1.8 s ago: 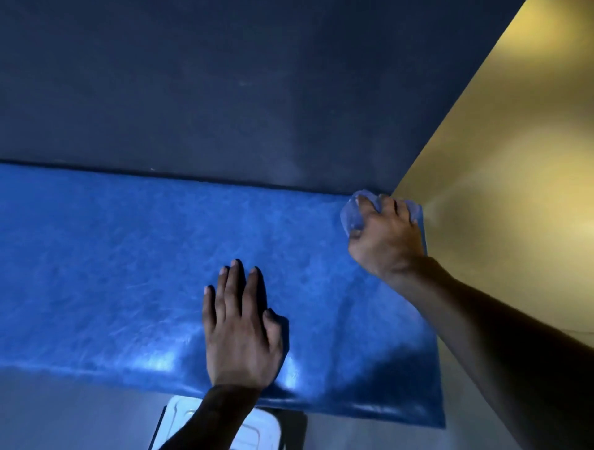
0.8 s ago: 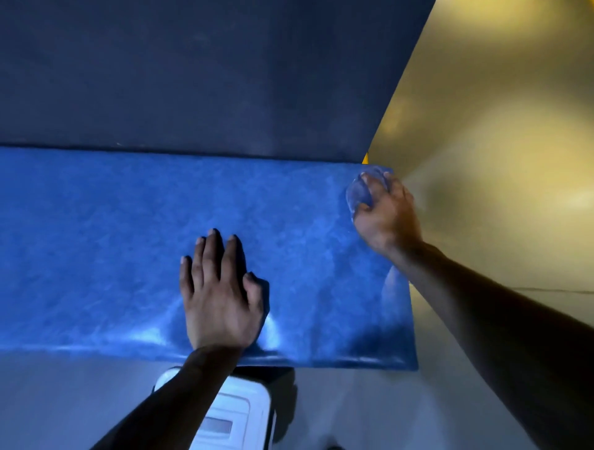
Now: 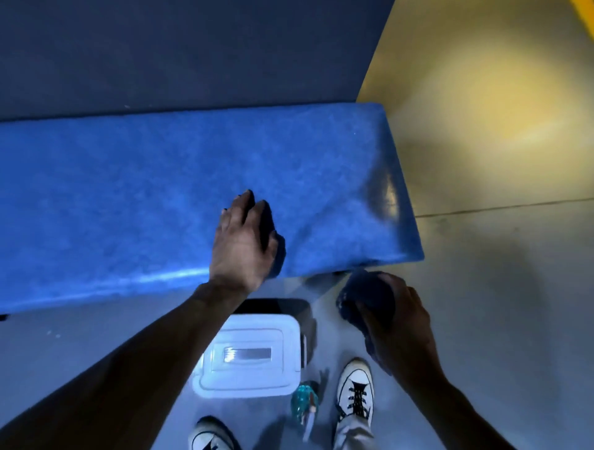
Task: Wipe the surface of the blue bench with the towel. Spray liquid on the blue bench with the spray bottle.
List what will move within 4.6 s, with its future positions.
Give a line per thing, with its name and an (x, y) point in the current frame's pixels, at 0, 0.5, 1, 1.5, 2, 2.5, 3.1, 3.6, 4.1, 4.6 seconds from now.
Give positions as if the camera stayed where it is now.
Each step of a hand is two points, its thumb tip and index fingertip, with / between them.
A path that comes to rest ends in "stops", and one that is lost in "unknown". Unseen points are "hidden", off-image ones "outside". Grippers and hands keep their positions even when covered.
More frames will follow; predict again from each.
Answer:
blue-purple towel: (366, 301) (264, 382) (239, 356) stops
green spray bottle: (304, 405) (304, 405) (304, 405) (304, 405) (318, 413) outside outside outside outside outside
left hand: (270, 236)/(262, 206) (252, 400)/(251, 382) (224, 362)/(225, 355) (273, 404)/(271, 397) (316, 425)/(309, 426) outside unknown
right hand: (361, 307)/(372, 281) (270, 377)/(265, 354) (252, 362)/(253, 347) (338, 403)/(331, 396) outside/(322, 398) outside unknown

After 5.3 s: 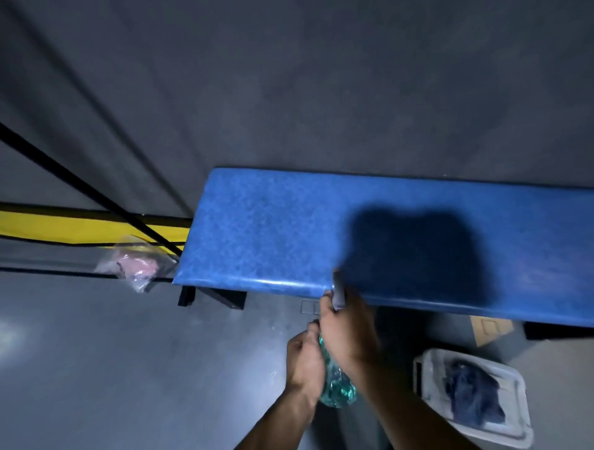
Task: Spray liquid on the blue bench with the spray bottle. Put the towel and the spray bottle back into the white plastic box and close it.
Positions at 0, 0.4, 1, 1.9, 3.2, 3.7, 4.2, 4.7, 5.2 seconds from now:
blue-purple towel: (474, 393) (474, 393) (474, 393) (474, 393) (474, 393) (474, 393) (474, 391) outside (446, 447)
green spray bottle: (337, 364) (373, 381) (478, 396) outside outside outside (546, 430) (548, 431) (568, 440)
left hand: (316, 323)/(333, 338) (352, 341)/(366, 354) (441, 348)/(471, 375) (573, 357)/outside outside (555, 407)/(559, 416) (480, 405)/(471, 378) outside/(484, 442) (441, 434)/(441, 438)
right hand: (328, 297)/(328, 296) (367, 305)/(369, 294) (462, 307)/(457, 305) outside outside outside (561, 435)/(564, 440) (561, 436)/(560, 433) (518, 409)/(523, 408)

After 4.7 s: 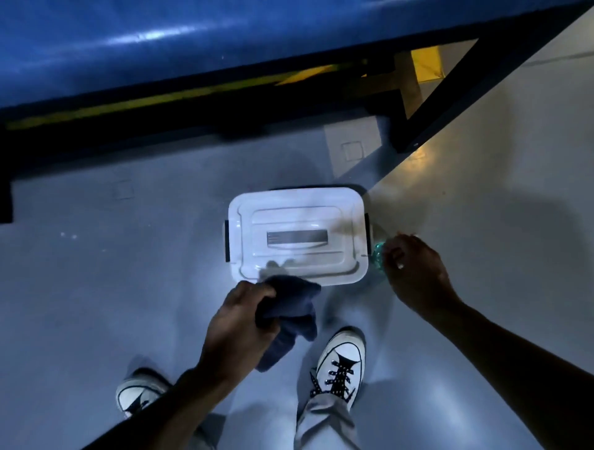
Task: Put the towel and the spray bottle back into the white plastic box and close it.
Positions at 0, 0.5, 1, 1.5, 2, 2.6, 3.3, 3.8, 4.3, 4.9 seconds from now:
blue-purple towel: (288, 314) (275, 308) (266, 308) (266, 308) (266, 308) (266, 308) (277, 304) (272, 294) (287, 237) (278, 244)
green spray bottle: (381, 254) (404, 258) (404, 258) (404, 258) (404, 258) (404, 258) (396, 266) (386, 232) (328, 241) (306, 237)
white plastic box lid: (298, 237) (298, 237) (296, 237) (303, 293) (361, 337) (363, 319) (358, 315) stops
left hand: (267, 313)/(276, 296) (253, 299)/(253, 303) (239, 236)/(236, 235) (232, 292)/(235, 291) (310, 339)/(311, 345) (310, 317)/(313, 311) (270, 304)/(269, 304) (239, 305)/(247, 286) (273, 239)/(269, 233) (237, 251)/(243, 252)
right hand: (387, 256)/(387, 253) (353, 239)/(363, 237) (354, 239)/(361, 238) (379, 302)/(384, 290) (422, 352)/(416, 342) (409, 304)/(416, 294) (408, 263)/(416, 263) (409, 233)/(419, 226) (334, 232)/(338, 231) (267, 241)/(266, 237)

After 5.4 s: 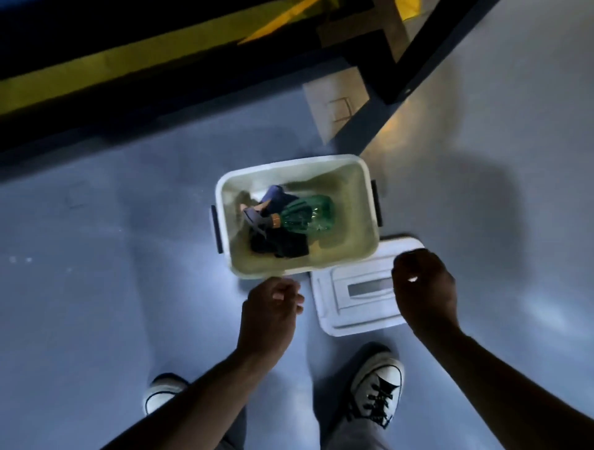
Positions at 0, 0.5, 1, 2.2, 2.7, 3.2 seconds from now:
white plastic box lid: (369, 287) (373, 286) (387, 297) (291, 216) (300, 215) (300, 216)
left hand: (291, 289)/(299, 292) (316, 299)/(311, 298) (334, 308)/(331, 308) (228, 231)/(213, 221) (239, 235)/(225, 219) (242, 220)/(230, 235)
right hand: (405, 264)/(399, 265) (419, 282)/(428, 276) (438, 289)/(445, 289) (352, 214)/(362, 205) (361, 216)/(370, 207) (352, 206)/(364, 212)

